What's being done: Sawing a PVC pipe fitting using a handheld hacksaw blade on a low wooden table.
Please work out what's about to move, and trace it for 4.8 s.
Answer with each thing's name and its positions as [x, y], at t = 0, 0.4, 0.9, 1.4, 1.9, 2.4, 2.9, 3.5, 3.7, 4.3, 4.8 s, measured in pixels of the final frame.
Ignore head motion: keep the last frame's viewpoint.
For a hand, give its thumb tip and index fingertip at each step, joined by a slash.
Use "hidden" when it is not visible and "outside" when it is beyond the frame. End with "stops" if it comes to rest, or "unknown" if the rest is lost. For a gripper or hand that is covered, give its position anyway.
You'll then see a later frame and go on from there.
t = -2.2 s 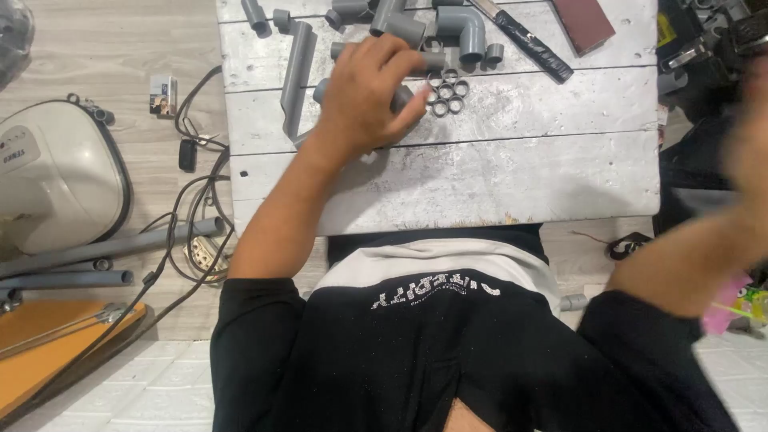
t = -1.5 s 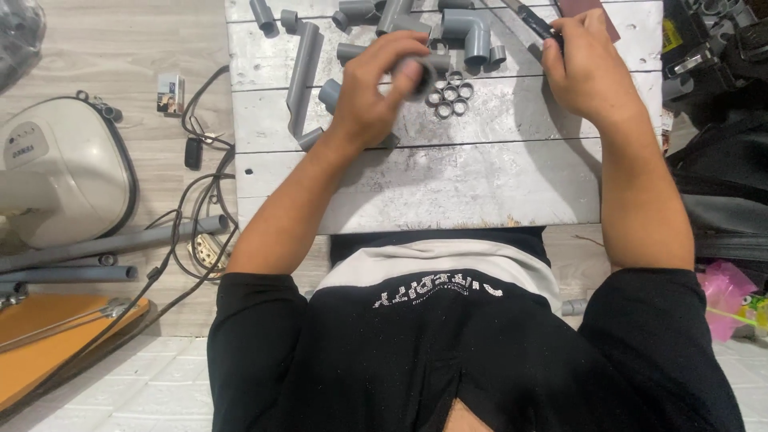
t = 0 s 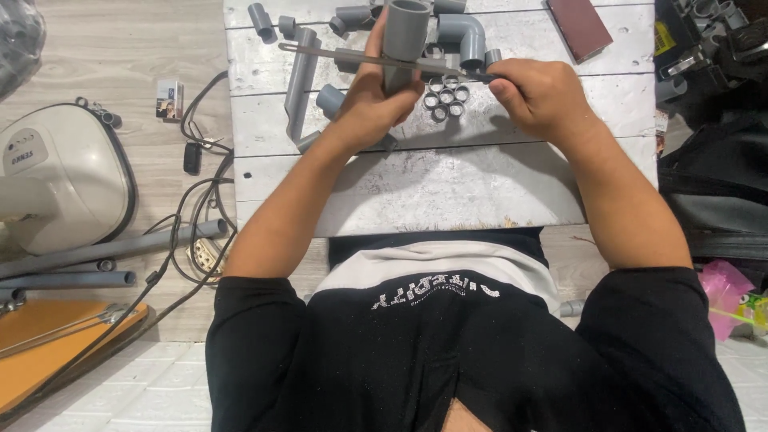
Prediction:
gray PVC reducer fitting: [402, 44] [384, 36] [378, 34] [398, 40] [399, 46] stops
left hand: [418, 94]/[388, 5] [408, 86]/[384, 9] [400, 83]/[390, 20] [412, 87]/[406, 20] [420, 89]/[398, 14] [419, 91]/[406, 24] [417, 89]/[401, 17] [420, 89]/[401, 21] [420, 88]/[401, 20] [420, 87]/[405, 25] [419, 90]/[406, 25]

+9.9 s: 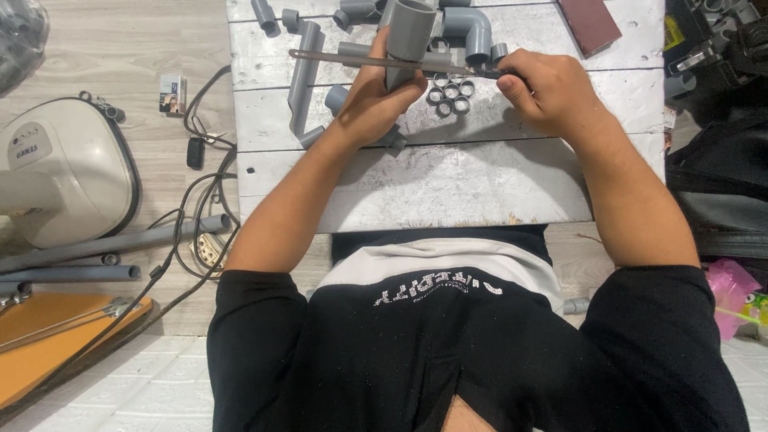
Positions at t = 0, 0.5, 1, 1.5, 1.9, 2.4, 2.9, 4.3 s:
gray PVC reducer fitting: [408, 41] [408, 40] [409, 40] [402, 34] [400, 36] [394, 33] [387, 28] [388, 29]
hacksaw blade with black handle: [428, 67] [428, 66] [431, 65] [430, 37] [449, 69] [435, 66] stops
left hand: [423, 87]/[404, 19] [421, 85]/[403, 20] [421, 84]/[399, 13] [416, 76]/[411, 39] [421, 77]/[393, 0] [414, 79]/[386, 4] [407, 72]/[380, 6] [413, 80]/[385, 4]
right hand: [497, 79]/[503, 75] [497, 80]/[503, 75] [499, 78]/[503, 72] [499, 70]/[514, 54] [495, 80]/[505, 61] [499, 84]/[493, 70] stops

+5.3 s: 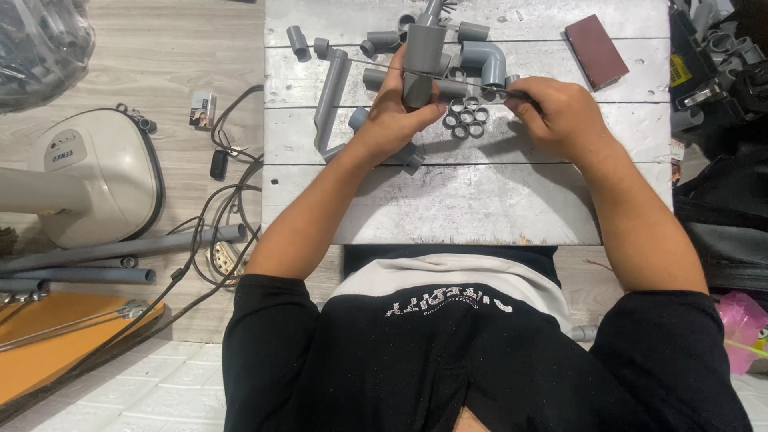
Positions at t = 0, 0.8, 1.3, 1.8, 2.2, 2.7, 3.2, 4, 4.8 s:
hacksaw blade with black handle: [450, 80] [449, 80] [449, 79] [450, 79] [450, 78] [449, 78] [548, 12] [437, 75] [430, 70]
left hand: [440, 107]/[413, 35] [439, 105]/[413, 35] [436, 101]/[408, 37] [435, 100]/[409, 38] [435, 102]/[409, 39] [435, 102]/[410, 40] [431, 90]/[413, 33] [431, 97]/[410, 34] [432, 97]/[413, 37]
right hand: [515, 103]/[509, 91] [514, 103]/[509, 92] [516, 104]/[510, 91] [516, 104]/[510, 91] [515, 104]/[509, 91] [516, 105]/[511, 91] [540, 48]/[522, 52] [483, 98]/[484, 103] [487, 94]/[488, 93]

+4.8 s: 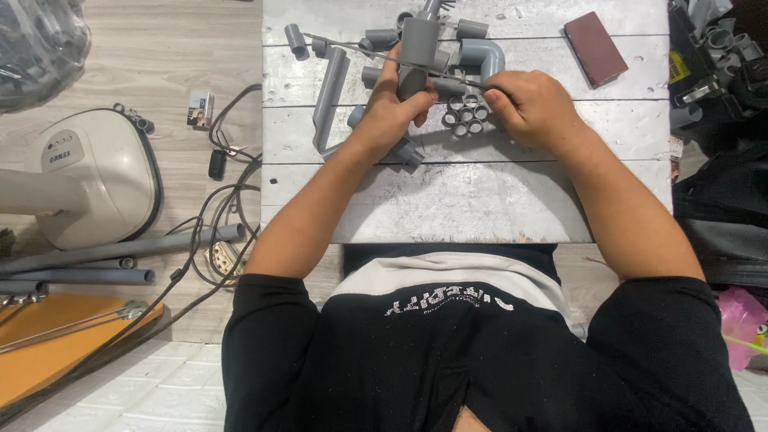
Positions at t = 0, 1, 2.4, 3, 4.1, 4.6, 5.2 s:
gray PVC reducer fitting: [416, 56] [417, 57] [418, 57] [419, 57] [420, 58] [411, 51] [433, 43]
hacksaw blade with black handle: [428, 70] [429, 70] [431, 71] [431, 70] [432, 71] [438, 73] [454, 72]
left hand: [430, 96]/[411, 37] [429, 96]/[411, 37] [431, 97]/[415, 39] [430, 96]/[415, 38] [432, 96]/[415, 38] [425, 92]/[404, 33] [444, 87]/[426, 28]
right hand: [485, 93]/[486, 93] [485, 94]/[485, 97] [484, 95]/[485, 102] [486, 94]/[484, 96] [486, 98]/[485, 98] [489, 92]/[491, 93] [509, 96]/[510, 92]

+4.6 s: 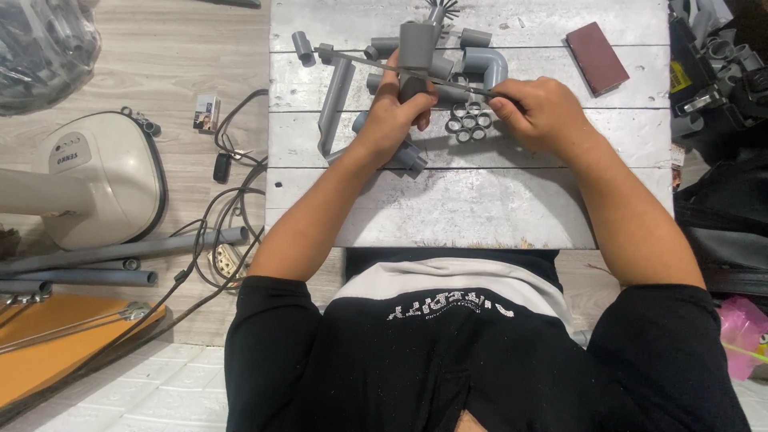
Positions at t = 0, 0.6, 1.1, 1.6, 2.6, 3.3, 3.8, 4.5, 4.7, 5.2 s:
gray PVC reducer fitting: [415, 60] [437, 52] [420, 59] [428, 62] [419, 66] [426, 71] [427, 72] [303, 24] [297, 25] [309, 27]
hacksaw blade with black handle: [442, 82] [458, 81] [449, 87] [452, 79] [435, 85] [436, 84] [437, 84] outside outside outside
left hand: [429, 100]/[409, 43] [448, 95]/[431, 37] [430, 101]/[411, 44] [438, 103]/[417, 43] [430, 104]/[407, 48] [434, 111]/[417, 50] [435, 110]/[418, 51] [322, 44]/[318, 21] [313, 37]/[311, 19] [327, 41]/[330, 39]
right hand: [492, 100]/[494, 101] [512, 104]/[512, 101] [493, 101]/[497, 99] [502, 100]/[501, 96] [490, 108]/[492, 103] [489, 104]/[492, 103] [488, 106]/[492, 102] [692, 13]/[645, 37] [700, 13]/[654, 34] [599, 31]/[578, 41]

